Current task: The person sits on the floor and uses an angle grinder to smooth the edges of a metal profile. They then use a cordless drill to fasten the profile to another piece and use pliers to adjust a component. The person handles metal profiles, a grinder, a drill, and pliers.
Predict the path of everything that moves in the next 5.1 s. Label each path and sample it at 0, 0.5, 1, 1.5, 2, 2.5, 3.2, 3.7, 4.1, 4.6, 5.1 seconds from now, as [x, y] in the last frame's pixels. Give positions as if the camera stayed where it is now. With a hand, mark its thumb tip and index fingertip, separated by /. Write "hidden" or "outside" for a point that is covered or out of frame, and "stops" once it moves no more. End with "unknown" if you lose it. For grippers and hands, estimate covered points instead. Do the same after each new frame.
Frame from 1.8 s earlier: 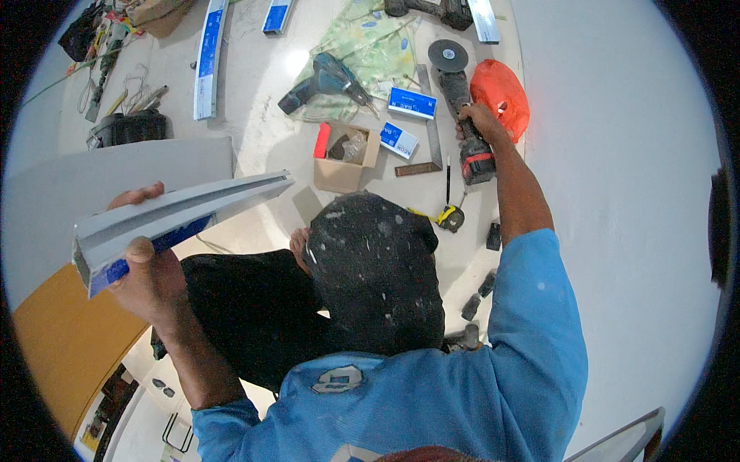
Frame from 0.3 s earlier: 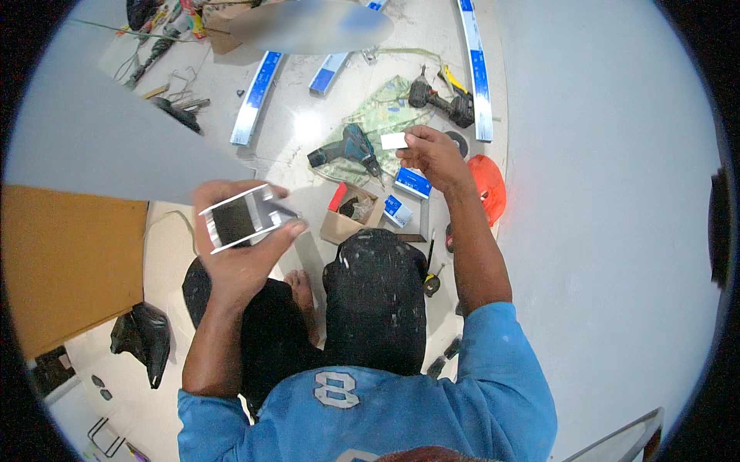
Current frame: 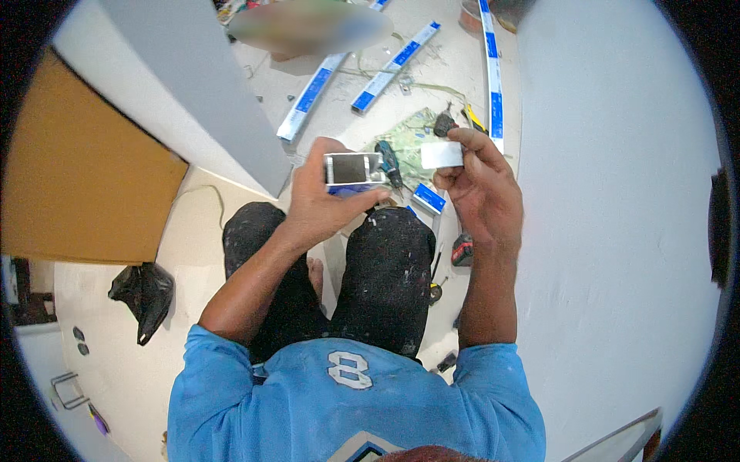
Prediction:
aluminium profile with blue film: [355, 174] [365, 217] [354, 234] [355, 228] [356, 233] [353, 234] [355, 244] [345, 246] [352, 248] [362, 257] [379, 258]
small white metal bracket: [441, 155] [419, 232] [383, 252] [388, 233] [383, 237] [373, 251] [368, 251] [362, 236] [368, 268] [382, 248] [395, 224]
left hand: [378, 195]/[350, 158] [377, 261]/[382, 194] [368, 277]/[392, 189] [372, 268]/[390, 185] [371, 273]/[395, 176] [373, 279]/[392, 186] [390, 277]/[375, 183] [371, 273]/[353, 204] [378, 277]/[362, 203] [381, 285]/[363, 217] [410, 269]/[360, 188]
right hand: [462, 160]/[449, 134] [401, 209]/[381, 183] [351, 226]/[348, 209] [362, 197]/[356, 188] [361, 205]/[357, 193] [350, 216]/[340, 202] [347, 215]/[343, 206] [379, 215]/[378, 205] [371, 257]/[366, 235] [387, 228]/[366, 205] [418, 237]/[416, 222]

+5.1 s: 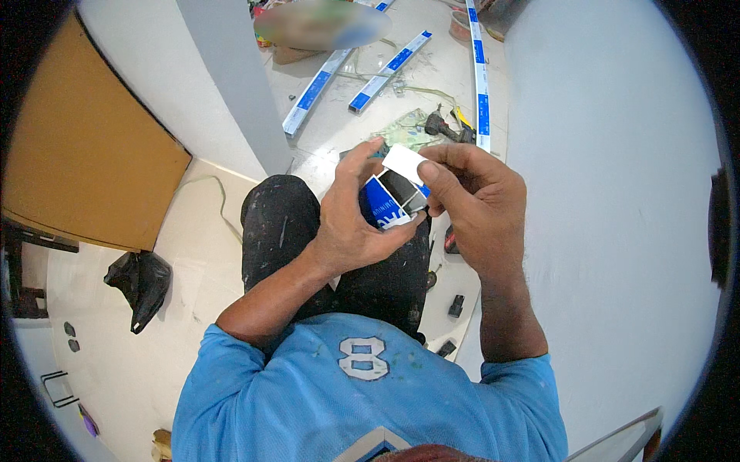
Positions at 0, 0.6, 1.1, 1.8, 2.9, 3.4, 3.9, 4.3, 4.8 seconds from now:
small white metal bracket: [406, 163] [405, 187] [400, 193] [401, 188] [403, 189] [405, 187] [405, 191] [414, 193] [404, 200]
left hand: [415, 216]/[377, 136] [416, 227]/[393, 154] [409, 225]/[403, 160] [408, 228]/[393, 153] [404, 231]/[394, 167] [406, 230]/[395, 168] [405, 230]/[388, 167] [400, 243]/[392, 185] [399, 235]/[393, 179]
right hand: [425, 169]/[422, 164] [423, 183]/[426, 201] [417, 191]/[420, 204] [423, 191]/[416, 202] [434, 215]/[422, 192] [421, 210]/[412, 167] [412, 204]/[406, 178] [414, 178]/[411, 178] [403, 185]/[408, 184]

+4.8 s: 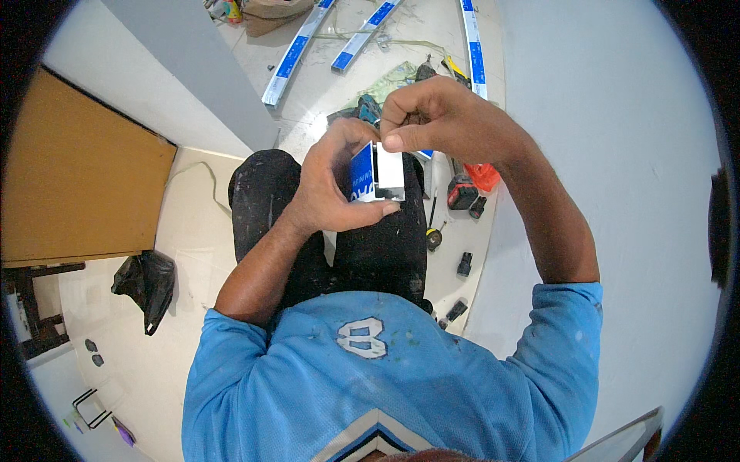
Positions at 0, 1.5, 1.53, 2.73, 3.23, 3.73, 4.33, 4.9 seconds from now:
aluminium profile with blue film: [369, 176] [342, 97] [344, 96] [338, 216] [347, 218] [351, 219] [343, 222] [344, 224]
small open cardboard box: hidden hidden hidden [361, 165] [314, 140] [314, 140] [314, 140] [296, 159]
left hand: [390, 205]/[376, 143] [359, 63]/[359, 40] [360, 64]/[360, 42] [349, 198]/[352, 182] [354, 200]/[360, 182] [354, 191]/[360, 180] [352, 201]/[357, 183] [292, 163]/[291, 156]
right hand: [387, 151]/[393, 147] [334, 118]/[345, 124] [336, 115]/[345, 123] [370, 178]/[370, 181] [384, 210]/[385, 209] [419, 320]/[418, 321] [401, 213]/[405, 211] [404, 235]/[405, 236]

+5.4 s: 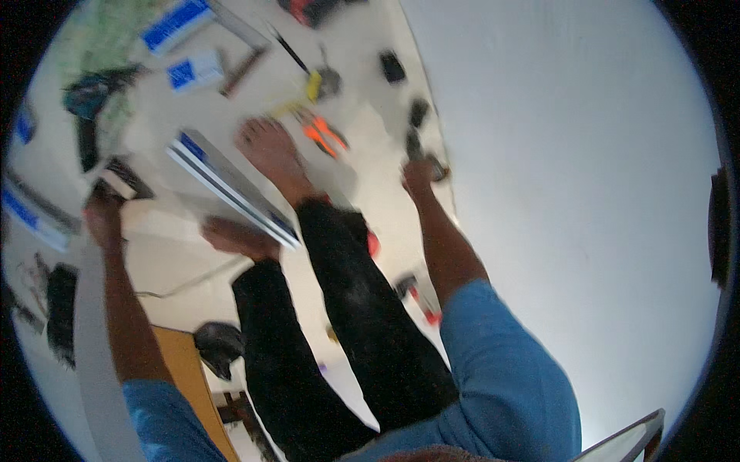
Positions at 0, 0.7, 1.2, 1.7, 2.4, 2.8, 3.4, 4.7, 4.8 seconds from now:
teal cordless drill: [92, 98] [92, 98] [92, 98] [95, 98] [250, 261] [267, 254] [244, 269] [213, 204] [211, 203]
small open cardboard box: [119, 185] [115, 204] stops
left hand: [113, 196]/[104, 191] [120, 221]/[121, 230] [199, 258]/[193, 260] [229, 257]/[226, 253] [188, 184]/[193, 174] [195, 190]/[201, 176] [202, 190]/[210, 172] [199, 154]/[194, 135] [198, 152]/[192, 133]
right hand: [410, 161]/[406, 166] [275, 60]/[279, 56] [176, 130]/[178, 119] [90, 123]/[120, 103] [285, 280]/[256, 215] [296, 276]/[274, 224] [282, 281]/[254, 230] [247, 227]/[226, 177] [245, 225]/[223, 174]

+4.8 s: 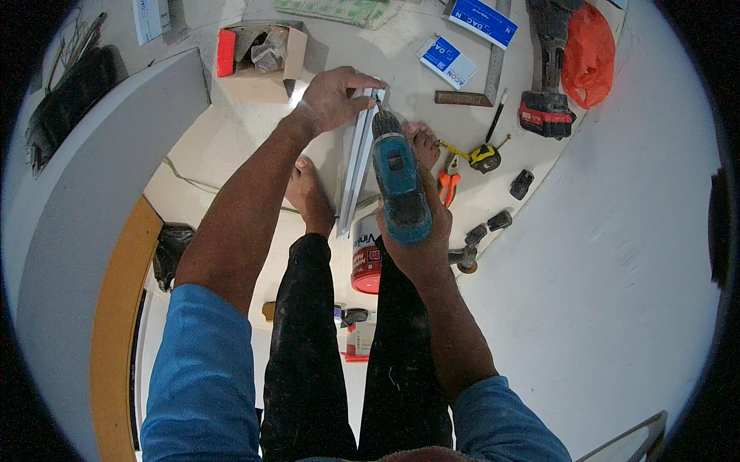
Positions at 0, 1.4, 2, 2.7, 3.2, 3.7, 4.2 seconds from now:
teal cordless drill: [399, 180] [393, 167] [387, 164] [403, 161] [395, 162] [387, 160] [388, 161]
left hand: [374, 105]/[385, 86] [373, 111]/[384, 86] [372, 118]/[385, 85] [373, 120]/[385, 86] [367, 119]/[384, 87] stops
right hand: [380, 210]/[408, 159] [381, 194]/[404, 146] [373, 191]/[395, 146] [385, 177]/[412, 156] [379, 184]/[415, 133] [370, 184]/[407, 133] [368, 185]/[407, 135]

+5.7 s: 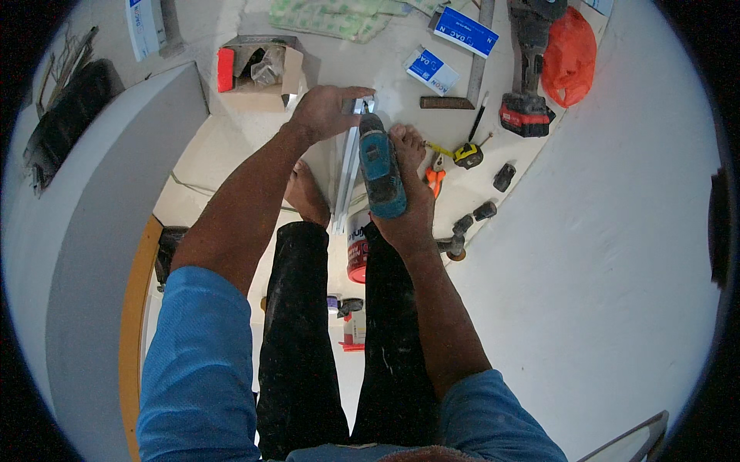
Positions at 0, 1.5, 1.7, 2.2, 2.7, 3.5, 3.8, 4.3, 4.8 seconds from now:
aluminium profile with blue film: [349, 162] [346, 163] [347, 162] [348, 162] [351, 163] [363, 171] stops
teal cordless drill: [380, 166] [374, 155] [380, 154] [383, 154] [428, 176] [426, 170] [408, 181] [409, 205] [334, 250]
left hand: [358, 123]/[370, 93] [361, 124]/[372, 89] [362, 125]/[371, 91] [361, 125]/[370, 93] [361, 122]/[371, 90] [352, 176]/[377, 182] [349, 194]/[396, 187] [362, 276]/[356, 214] [323, 214]/[344, 187]
right hand: [367, 183]/[400, 134] [363, 176]/[384, 125] [365, 174]/[397, 120] [359, 181]/[395, 130] [391, 196]/[406, 169] [428, 139]/[408, 146] [438, 144]/[405, 142] [369, 236]/[385, 199] [404, 275]/[390, 258]

